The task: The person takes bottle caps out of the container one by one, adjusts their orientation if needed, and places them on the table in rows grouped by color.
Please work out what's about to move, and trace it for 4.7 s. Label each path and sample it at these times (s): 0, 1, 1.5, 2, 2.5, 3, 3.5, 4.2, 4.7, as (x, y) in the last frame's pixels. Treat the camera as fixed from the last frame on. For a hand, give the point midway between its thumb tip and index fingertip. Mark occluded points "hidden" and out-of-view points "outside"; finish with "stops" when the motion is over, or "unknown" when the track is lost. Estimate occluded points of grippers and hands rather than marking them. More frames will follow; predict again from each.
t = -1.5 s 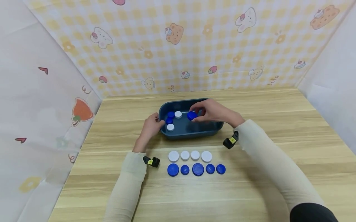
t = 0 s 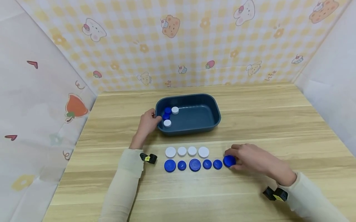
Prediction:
white bottle cap: (175, 110) (175, 110) (175, 110) (175, 110) (175, 110) (174, 110) (174, 112) (176, 110) (188, 113)
right hand: (227, 164) (218, 156) (194, 124) (177, 105) (172, 105) (172, 110) (171, 113) (174, 111) (186, 115)

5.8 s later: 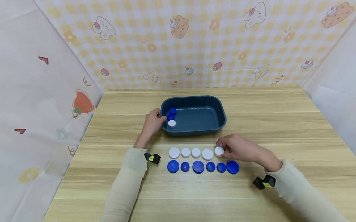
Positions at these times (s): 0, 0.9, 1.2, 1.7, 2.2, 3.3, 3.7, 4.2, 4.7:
white bottle cap: (172, 123) (172, 123) (172, 123) (172, 123) (172, 123) (171, 125) (172, 123) (178, 120) (195, 118)
right hand: (216, 154) (215, 153) (211, 139) (182, 120) (168, 121) (168, 126) (169, 125) (174, 121) (192, 120)

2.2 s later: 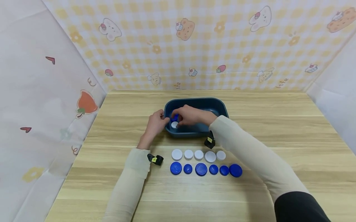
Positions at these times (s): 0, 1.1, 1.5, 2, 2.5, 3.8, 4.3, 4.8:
white bottle cap: (175, 125) (175, 126) (176, 125) (182, 121) (199, 120) (232, 153) stops
left hand: (164, 119) (164, 119) (164, 119) (164, 119) (164, 119) (164, 119) (165, 115) (167, 108)
right hand: (172, 122) (171, 127) (172, 126) (177, 122) (196, 122) (229, 156) (229, 157) (211, 132)

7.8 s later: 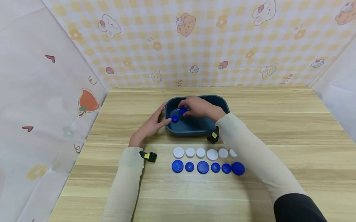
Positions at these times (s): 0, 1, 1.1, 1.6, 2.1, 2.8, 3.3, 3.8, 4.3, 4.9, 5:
small blue bottle cap: (183, 110) (217, 121) (224, 127) (247, 153) (253, 167) (252, 168) stops
right hand: (178, 112) (213, 124) (220, 130) (243, 157) (249, 171) (248, 172) (241, 150) (210, 125) (185, 119) (170, 117) (170, 117)

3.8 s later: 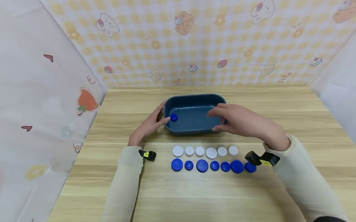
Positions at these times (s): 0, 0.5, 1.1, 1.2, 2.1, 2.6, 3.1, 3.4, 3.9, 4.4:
small blue bottle cap: (174, 117) (174, 117) (174, 117) (173, 117) (174, 117) (182, 114) (211, 114) (229, 122) (254, 146) (262, 162)
right hand: (209, 124) (184, 118) (169, 116) (169, 116) (169, 119) (176, 117) (206, 117) (225, 126) (250, 150) (259, 166)

